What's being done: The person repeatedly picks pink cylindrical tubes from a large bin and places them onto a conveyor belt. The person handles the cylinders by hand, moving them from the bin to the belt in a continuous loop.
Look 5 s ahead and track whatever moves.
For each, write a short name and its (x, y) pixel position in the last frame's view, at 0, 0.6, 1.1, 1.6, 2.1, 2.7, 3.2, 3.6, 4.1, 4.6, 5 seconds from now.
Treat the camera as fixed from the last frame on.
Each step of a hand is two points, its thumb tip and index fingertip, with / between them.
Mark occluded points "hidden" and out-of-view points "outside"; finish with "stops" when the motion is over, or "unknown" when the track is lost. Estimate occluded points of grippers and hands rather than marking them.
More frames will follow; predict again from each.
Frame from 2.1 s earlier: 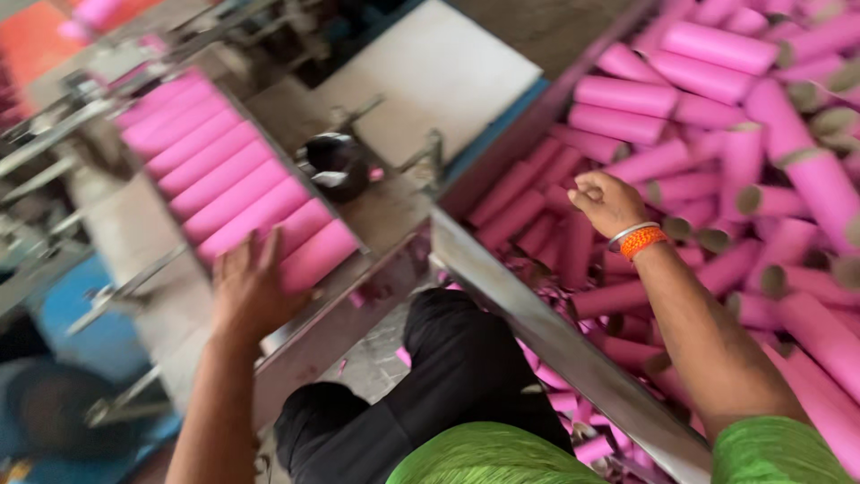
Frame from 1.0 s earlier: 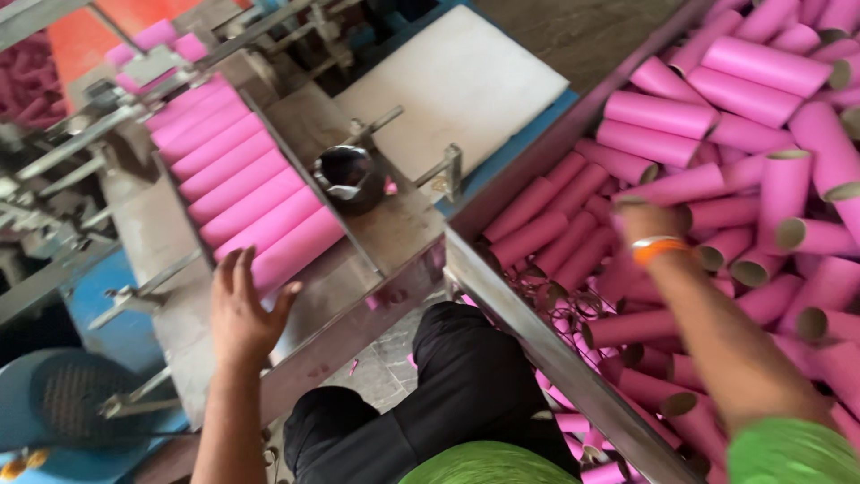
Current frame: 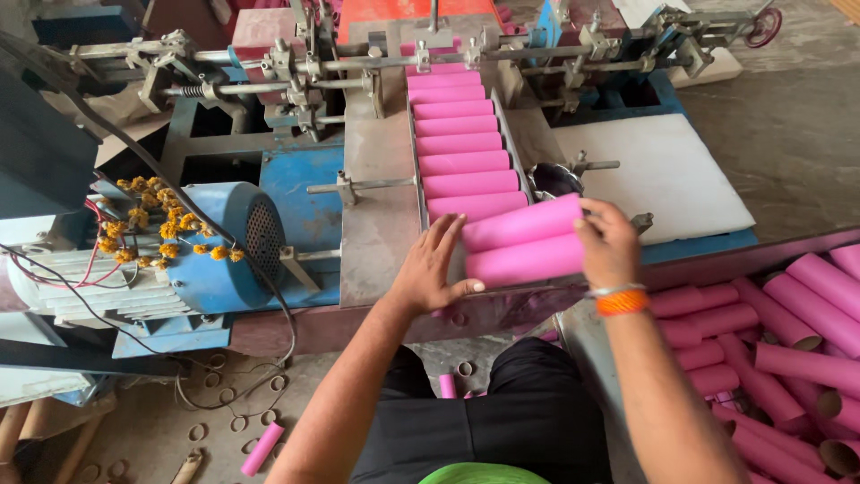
pink cardboard tube: (524, 223) (475, 220) (479, 220) (475, 171) stops
pink cardboard tube: (527, 259) (480, 250) (475, 248) (479, 223) (485, 220) (483, 212) (470, 176) stops
pink cardboard tube: hidden hidden (644, 306) (649, 316) (810, 308) (578, 219) (491, 218) (487, 214) (484, 215) (481, 172) (481, 172)
pink cardboard tube: hidden hidden (636, 335) (644, 346) (796, 353) (583, 260) (499, 246) (483, 243) (472, 244) (481, 221) (486, 224)
pink cardboard tube: hidden hidden hidden hidden hidden hidden hidden hidden hidden (674, 416) (789, 343)
pink cardboard tube: hidden hidden hidden hidden hidden hidden hidden hidden hidden (651, 434) (760, 378)
left hand: (485, 287)/(461, 214) (465, 283)/(465, 204) (473, 243)/(457, 193) (476, 241)/(459, 194) (475, 233)/(454, 193) (479, 237)/(453, 185) (480, 281)/(469, 205) (476, 269)/(476, 198) (473, 249)/(463, 192) (480, 250)/(469, 194) (481, 247)/(463, 196)
right hand: (572, 223)/(577, 205) (696, 279)/(700, 274) (659, 331)/(706, 315) (683, 311)/(694, 294) outside (647, 224)/(656, 202) (561, 210)/(567, 209) (760, 380)/(766, 378) (670, 370)/(701, 371) (716, 439)/(729, 429) (853, 382)/outside

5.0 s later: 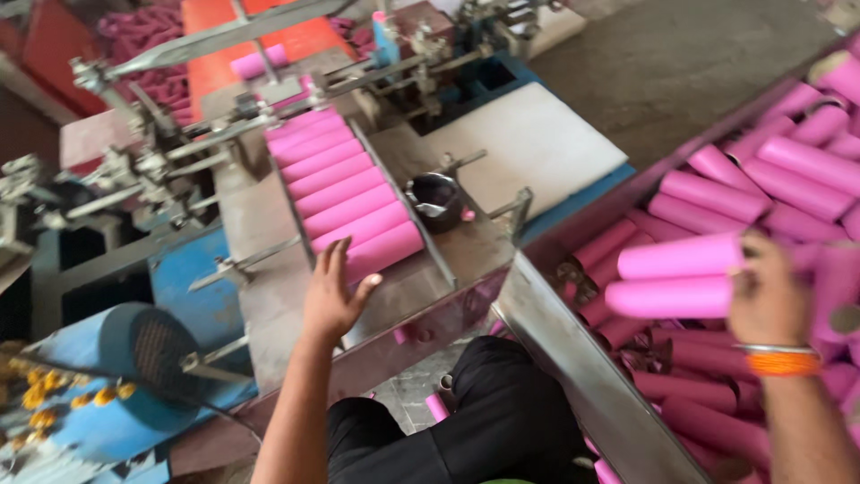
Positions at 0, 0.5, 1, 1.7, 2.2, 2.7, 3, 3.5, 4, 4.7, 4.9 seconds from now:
pink cardboard tube: (383, 250) (383, 242) (354, 211) (354, 211) (354, 211) (354, 211) (354, 211) (354, 211) (354, 211) hidden hidden
pink cardboard tube: (681, 257) (532, 211) (417, 224) (382, 241) (366, 242) (355, 206) stops
pink cardboard tube: (669, 297) (539, 256) (432, 258) (382, 269) (357, 270) (350, 259) (349, 260) (370, 253) (360, 223) (357, 207) (357, 207)
pink cardboard tube: hidden hidden hidden hidden (688, 333) (692, 334) (683, 341) (646, 328) (678, 254) (395, 248) (390, 247)
pink cardboard tube: hidden hidden hidden hidden (688, 354) (672, 351) (660, 355) (627, 360) (682, 294) (410, 274) (404, 273)
left hand: (380, 277)/(346, 235) (373, 277)/(348, 243) (387, 291)/(340, 232) (376, 291)/(337, 229) (354, 290)/(319, 250) (350, 294)/(319, 255) (350, 290)/(321, 250) (369, 283)/(339, 242) (383, 273)/(348, 235) (394, 318)/(369, 239) (392, 315)/(369, 240)
right hand: (738, 273)/(752, 247) (591, 211)/(601, 182) (458, 213)/(459, 189) (716, 312)/(725, 308) (735, 342)/(763, 336) (732, 342)/(776, 347) (704, 336)/(755, 337) (666, 333)/(676, 308) (738, 253)/(734, 255) (471, 224)/(478, 216) (616, 238)/(619, 234)

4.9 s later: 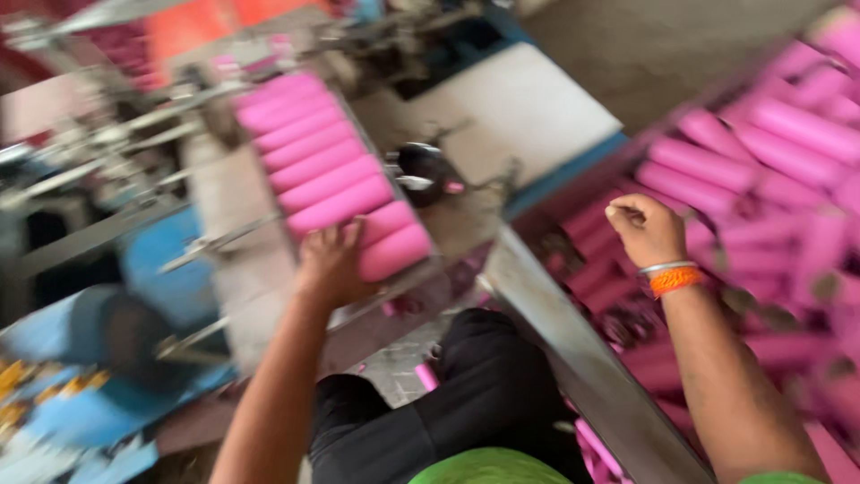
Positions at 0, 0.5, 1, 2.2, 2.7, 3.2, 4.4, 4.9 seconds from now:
pink cardboard tube: (376, 225) (353, 203) (336, 170) stops
pink cardboard tube: (392, 251) (361, 233) (363, 227) (348, 198) (341, 183) stops
pink cardboard tube: hidden hidden hidden (682, 173) (387, 218) (373, 224) (341, 175) (341, 175)
pink cardboard tube: hidden hidden hidden (682, 222) (405, 246) (383, 252) (374, 223) (347, 185)
pink cardboard tube: hidden hidden hidden hidden hidden hidden (687, 166) (377, 221)
pink cardboard tube: hidden hidden hidden hidden hidden hidden (685, 219) (396, 249)
left hand: (381, 295)/(354, 219) (363, 254)/(322, 209) (366, 254)/(331, 212) (371, 248)/(335, 210) (400, 284)/(357, 208) (386, 272)/(357, 206) (374, 274)/(336, 232) (387, 292)/(346, 212)
right hand: (608, 210)/(612, 205) (635, 301)/(638, 278) (636, 255)/(667, 251) (768, 201)/(760, 193) (435, 206)/(420, 200) (727, 315)/(727, 305) (753, 186)/(760, 178) (408, 204)/(407, 188)

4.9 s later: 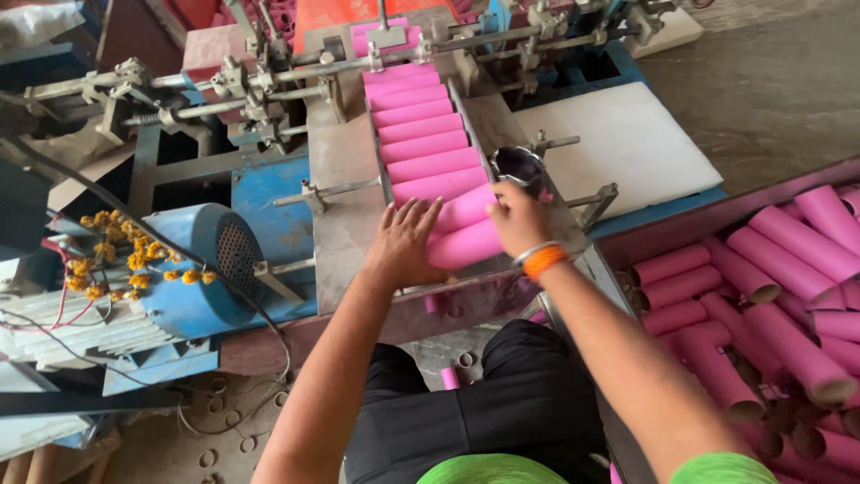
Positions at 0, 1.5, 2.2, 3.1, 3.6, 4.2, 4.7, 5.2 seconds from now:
pink cardboard tube: (460, 211) (443, 162) stops
pink cardboard tube: (466, 243) (447, 214) (457, 212) (439, 172) stops
pink cardboard tube: hidden (660, 325) (793, 229) (467, 210) (456, 190) (442, 164) stops
pink cardboard tube: hidden (655, 349) (785, 271) (472, 239) (468, 228) (464, 214) (451, 183) (451, 183)
pink cardboard tube: hidden hidden hidden hidden hidden hidden (641, 214) (529, 214)
pink cardboard tube: hidden hidden hidden hidden hidden hidden (656, 259) (534, 250)
left hand: (452, 279)/(435, 196) (442, 243)/(419, 190) (441, 227)/(413, 193) (452, 274)/(448, 202) unknown
right hand: (492, 204)/(494, 190) (693, 334)/(701, 316) (842, 235)/(848, 215) (632, 261)/(638, 250) outside outside (723, 235)/(741, 213) (588, 215)/(588, 196)

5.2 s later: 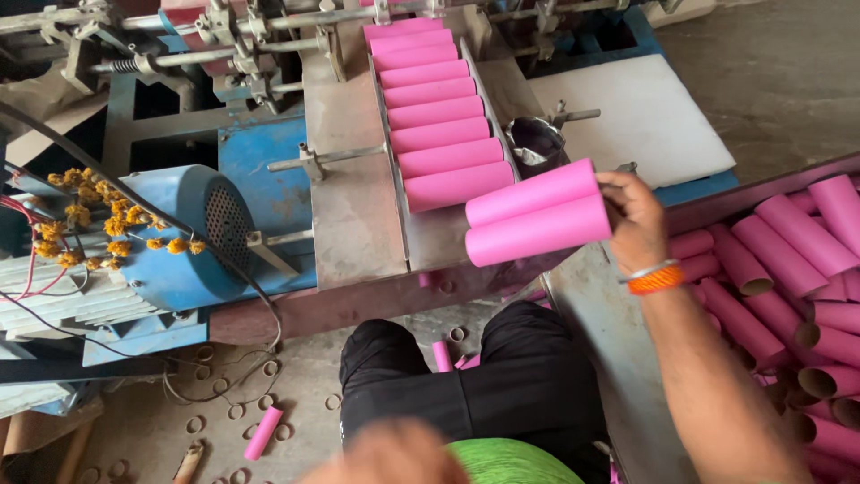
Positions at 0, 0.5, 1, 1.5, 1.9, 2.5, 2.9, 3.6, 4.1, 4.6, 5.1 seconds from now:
pink cardboard tube: (532, 194) (474, 199) (458, 182) (450, 178) (445, 128) stops
pink cardboard tube: (539, 231) (480, 238) (457, 210) (439, 206) (449, 189) (459, 185) (448, 141) stops
pink cardboard tube: hidden hidden hidden hidden hidden (687, 215) (467, 213) (455, 183) (444, 172) (472, 147) (472, 147)
pink cardboard tube: hidden hidden hidden hidden hidden (702, 264) (499, 243) (546, 100) (516, 159) (470, 217) (440, 186)
left hand: (436, 322)/(436, 297) (457, 264)/(448, 180) (440, 221)/(423, 160) (427, 217)/(411, 169) (435, 224)/(418, 173) (447, 208)/(427, 172) (425, 233)/(428, 198) (444, 211)/(425, 160) (464, 223)/(437, 155) (447, 241)/(447, 195) (430, 212)/(419, 173)
right hand: (593, 199)/(595, 178) (574, 207)/(569, 193) (752, 397)/(755, 382) (650, 405)/(648, 392) (698, 399)/(700, 391) (769, 266)/(766, 249) (546, 220)/(530, 198) (581, 45)/(569, 41) (573, 118)/(551, 106) (664, 223)/(667, 212) (665, 336)/(667, 313)

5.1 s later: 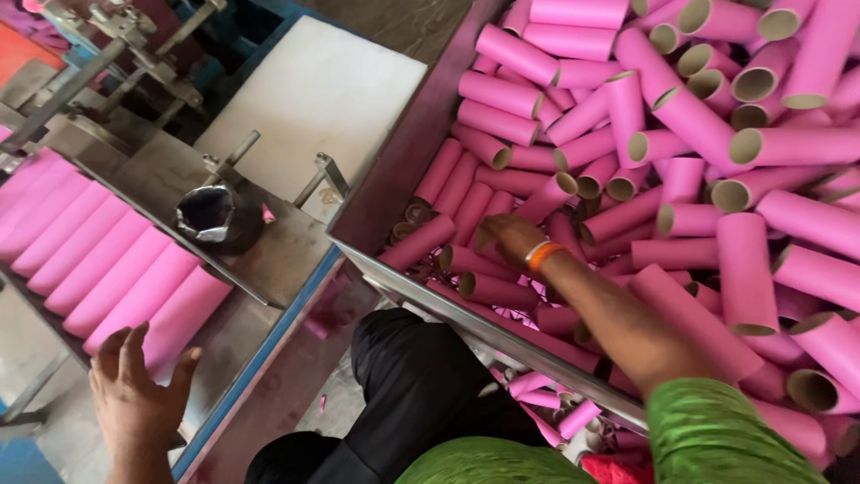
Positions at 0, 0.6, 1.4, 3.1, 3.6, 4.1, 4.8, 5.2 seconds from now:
pink cardboard tube: (181, 323) (178, 321) (154, 295) hidden hidden hidden hidden hidden
pink cardboard tube: hidden hidden (526, 162) hidden hidden hidden (97, 290) (97, 290)
pink cardboard tube: hidden hidden (545, 193) hidden hidden (164, 276) stops
pink cardboard tube: hidden hidden hidden (741, 246) (748, 274) (623, 280) (212, 328) (218, 321)
pink cardboard tube: hidden hidden hidden hidden (735, 308) (642, 257) (174, 311) (176, 306)
right hand: (496, 243)/(484, 224) (506, 226)/(509, 214) (574, 140)/(579, 135) (745, 306)/(759, 281) (802, 307)/(808, 286) (690, 278)/(681, 265) (232, 265)/(207, 256) (395, 206)/(387, 199)

